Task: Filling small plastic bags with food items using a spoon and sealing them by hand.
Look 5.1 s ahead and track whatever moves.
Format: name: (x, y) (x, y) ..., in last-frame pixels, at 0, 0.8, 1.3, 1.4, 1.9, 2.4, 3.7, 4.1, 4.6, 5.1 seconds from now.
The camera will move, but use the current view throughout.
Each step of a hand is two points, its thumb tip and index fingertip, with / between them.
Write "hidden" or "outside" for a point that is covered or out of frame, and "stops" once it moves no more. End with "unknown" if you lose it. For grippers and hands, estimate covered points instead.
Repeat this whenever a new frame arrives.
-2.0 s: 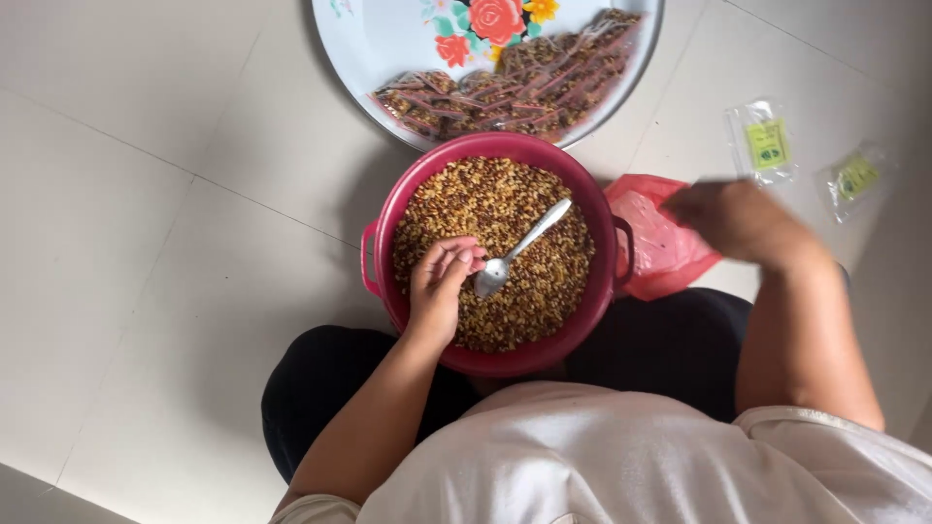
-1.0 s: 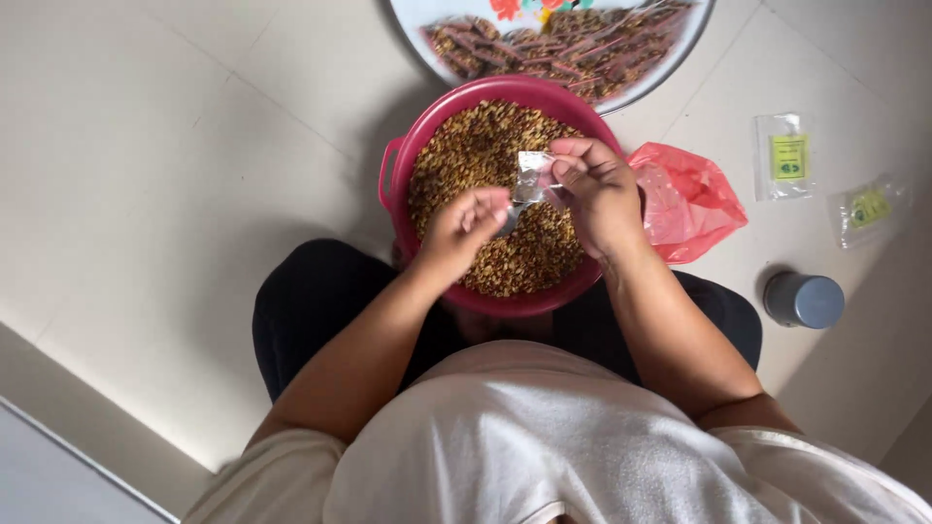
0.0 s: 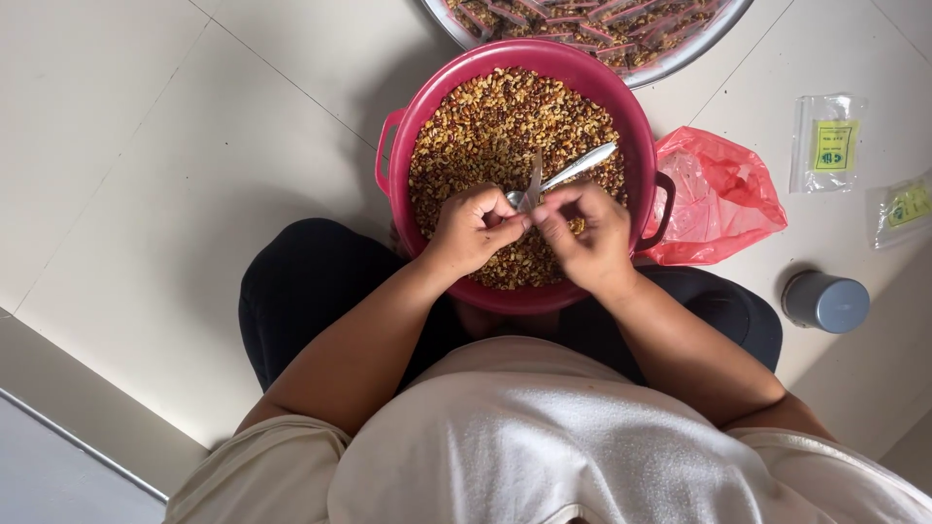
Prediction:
metal spoon: (562, 175) (562, 175) (562, 175) (562, 175) (562, 175) (562, 175) (554, 178) (559, 183) (579, 136) (533, 143)
small clear zip bag: (532, 194) (526, 208) (510, 223) (512, 223) (529, 222) (528, 213) (509, 196) (522, 220) (530, 239) (541, 255)
left hand: (525, 219)/(515, 220) (520, 213)/(518, 217) (534, 254)/(534, 197) (534, 255)/(532, 198) (530, 230)/(531, 197) (538, 244)/(533, 170) (522, 213)/(517, 168) (537, 243)/(538, 198) (541, 264)/(549, 220) (548, 276)/(559, 232)
right hand: (536, 210)/(546, 200) (546, 212)/(532, 211) (533, 234)/(531, 233) (534, 234)/(533, 231) (550, 218)/(554, 217) (549, 216)/(551, 217) (592, 172)/(585, 154) (595, 169)/(598, 156) (629, 128)/(629, 116) (586, 134)/(578, 130)

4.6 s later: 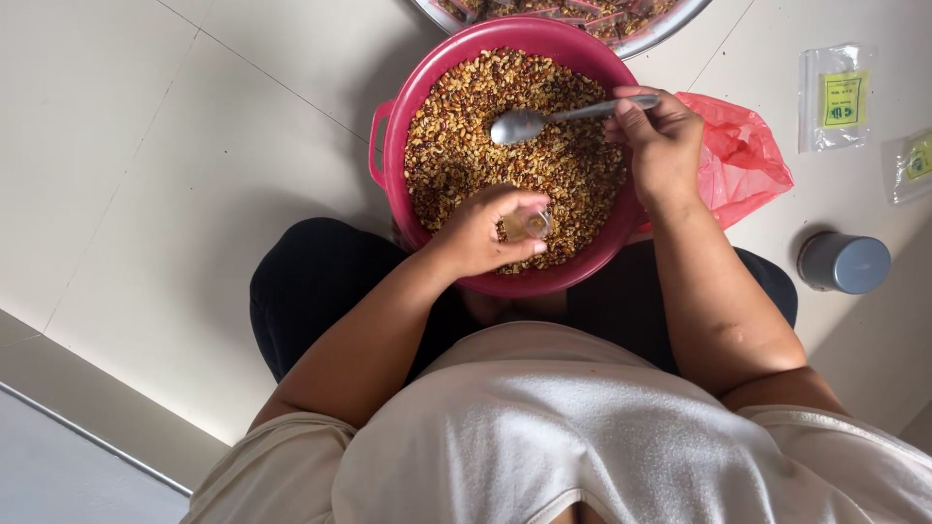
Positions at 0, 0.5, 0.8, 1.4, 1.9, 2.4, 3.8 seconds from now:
metal spoon: (569, 115) (524, 127) (525, 153) (626, 127) (605, 152) (596, 166) (536, 179)
small clear zip bag: (527, 224) (538, 239) (541, 239) (505, 197) (500, 199) (501, 201) (493, 177)
left hand: (540, 248)/(545, 203) (547, 259)/(555, 214) (552, 259)/(560, 216) (527, 218)/(517, 167) (526, 215)/(516, 168) (527, 219)/(519, 169) (513, 190)/(501, 150)
right hand: (619, 103)/(618, 90) (577, 113)/(569, 109) (562, 127)/(556, 129) (717, 86)/(707, 82) (681, 108)/(668, 102) (660, 140)/(655, 114) (564, 138)/(566, 149)

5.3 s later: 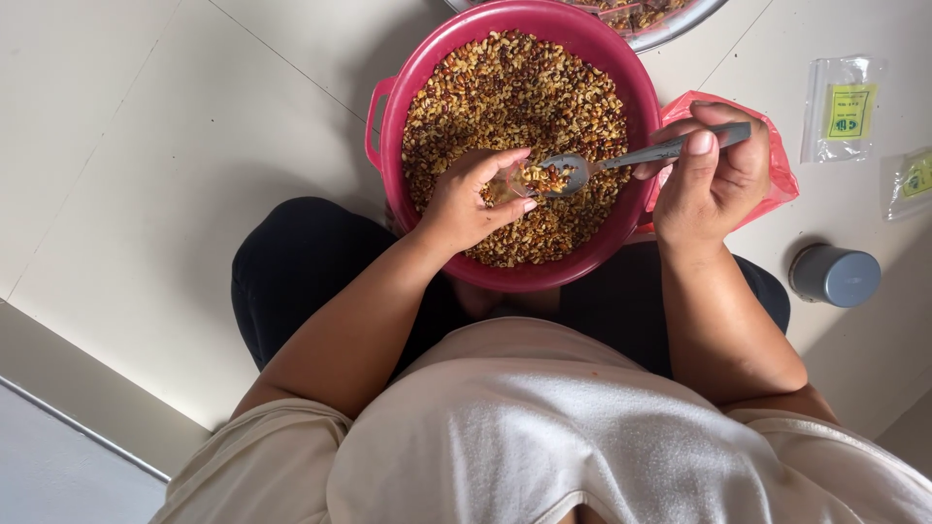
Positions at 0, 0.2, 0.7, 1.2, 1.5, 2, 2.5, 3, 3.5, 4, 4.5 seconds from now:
metal spoon: (626, 159) (626, 161) (604, 186) (596, 169) (612, 176) (597, 133) (574, 171) (599, 165) (635, 138) (628, 147) (627, 157)
small clear zip bag: (505, 183) (505, 184) (509, 181) (512, 183) (510, 179) (502, 164) (501, 164) (501, 166) (512, 178) stops
left hand: (529, 203)/(527, 152) (528, 202)/(526, 152) (526, 199)/(519, 148) (525, 198)/(522, 157) (528, 199)/(521, 148) (518, 182)/(509, 134) (519, 181)/(508, 132) (518, 183)/(511, 135) (529, 201)/(523, 153) stops
right hand: (709, 134)/(696, 123) (704, 139)/(695, 126) (647, 214)/(662, 171) (671, 212)/(656, 199) (716, 203)/(701, 198) (658, 90)/(651, 101) (605, 120)/(611, 131) (641, 99)/(636, 114) (729, 94)/(710, 103) (723, 114)/(703, 117) (714, 138)/(698, 131)

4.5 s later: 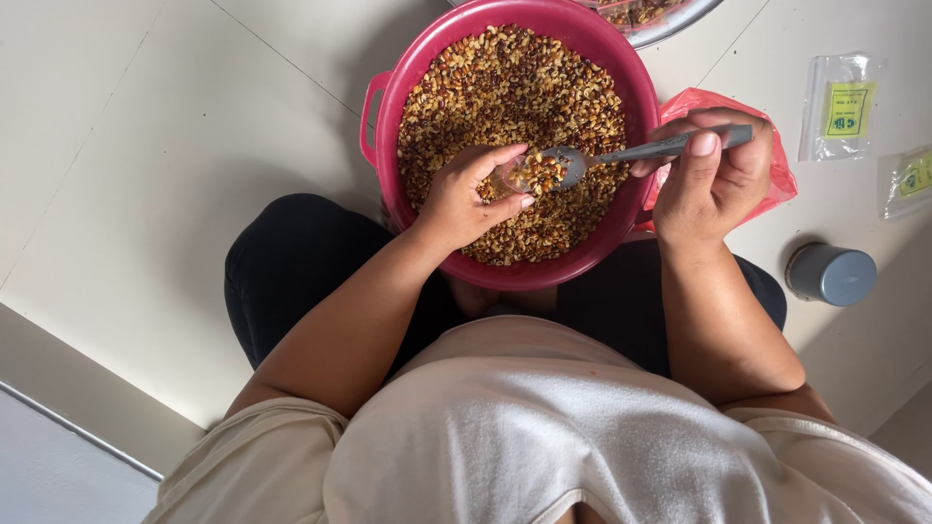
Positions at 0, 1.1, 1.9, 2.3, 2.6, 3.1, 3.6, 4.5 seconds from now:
metal spoon: (623, 154) (589, 184) (593, 118) (578, 137) (619, 122) (630, 141) (627, 148) (627, 154)
left hand: (527, 198)/(523, 146) (527, 199)/(524, 150) (518, 183)/(509, 134) (518, 182)/(510, 133) (513, 183)/(508, 134) (523, 195)/(514, 144) (523, 194)/(518, 145) (526, 197)/(521, 147)
right hand: (712, 136)/(696, 128) (636, 209)/(642, 181) (653, 84)/(649, 96) (623, 94)/(622, 105) (686, 75)/(675, 90) (714, 116)/(702, 118) (713, 131)/(699, 123) (709, 146)/(704, 133)

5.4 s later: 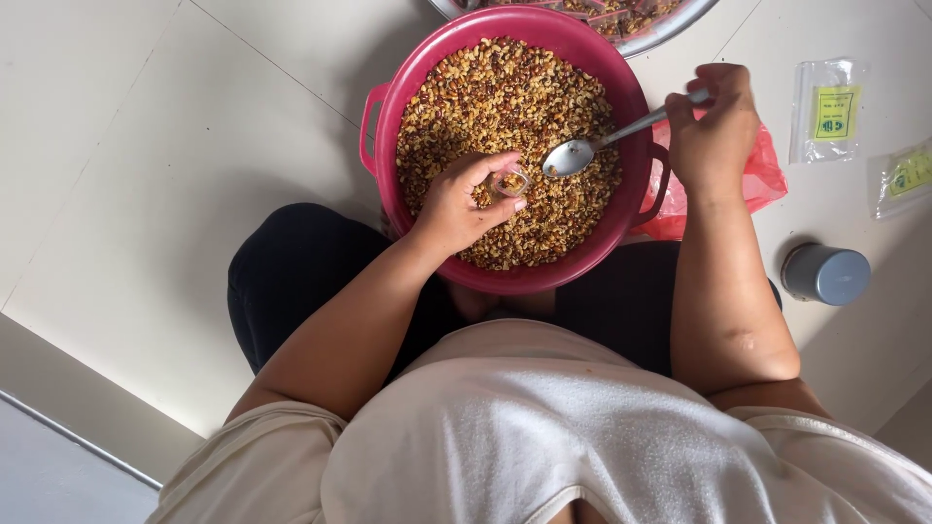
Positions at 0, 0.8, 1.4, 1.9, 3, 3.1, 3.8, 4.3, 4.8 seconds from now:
metal spoon: (620, 132) (557, 155) stops
small clear zip bag: (508, 183) (528, 177) (522, 187) (523, 184) (522, 187) (521, 187) (522, 188) (515, 195) (535, 182)
left hand: (521, 202)/(518, 155) (521, 204)/(520, 179) (529, 203)/(527, 164) (519, 187)/(520, 176) (520, 191)/(521, 180) (521, 189)/(522, 178) (520, 186)/(522, 178) (505, 174)/(512, 182) (522, 210)/(521, 196)
right hand: (677, 96)/(700, 75) (549, 179)/(562, 185) (535, 193)/(556, 199) (535, 181)/(537, 177) (530, 186)/(534, 184) (530, 186)/(535, 184) (531, 186)/(533, 185) (529, 185)/(530, 186) (528, 202)/(524, 172)

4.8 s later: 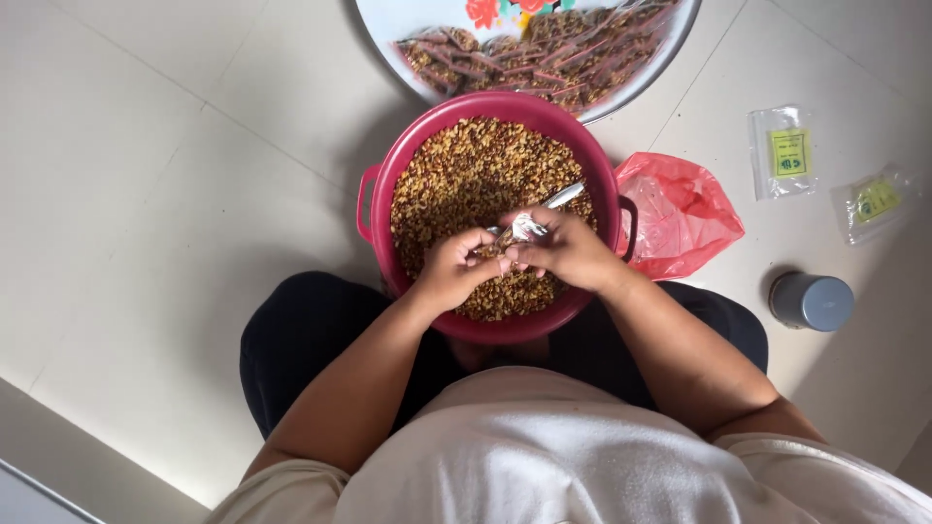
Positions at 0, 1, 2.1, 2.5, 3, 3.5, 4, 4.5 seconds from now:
small clear zip bag: (515, 237) (527, 27) hidden hidden hidden hidden hidden hidden
small clear zip bag: hidden hidden hidden hidden hidden (652, 194) (524, 239) (497, 252)
left hand: (507, 263)/(505, 250) (530, 311)/(540, 297) (527, 295)/(528, 288) (517, 279)/(518, 273) (508, 262)/(512, 255) (505, 258)/(509, 252) (507, 274)/(497, 250) (511, 271)/(506, 224)
right hand: (510, 255)/(505, 230) (534, 15)/outside (659, 210)/(662, 195) (623, 252)/(631, 200) (636, 240)/(640, 211) (691, 187)/(667, 187) (522, 244)/(522, 214) (508, 251)/(508, 209)

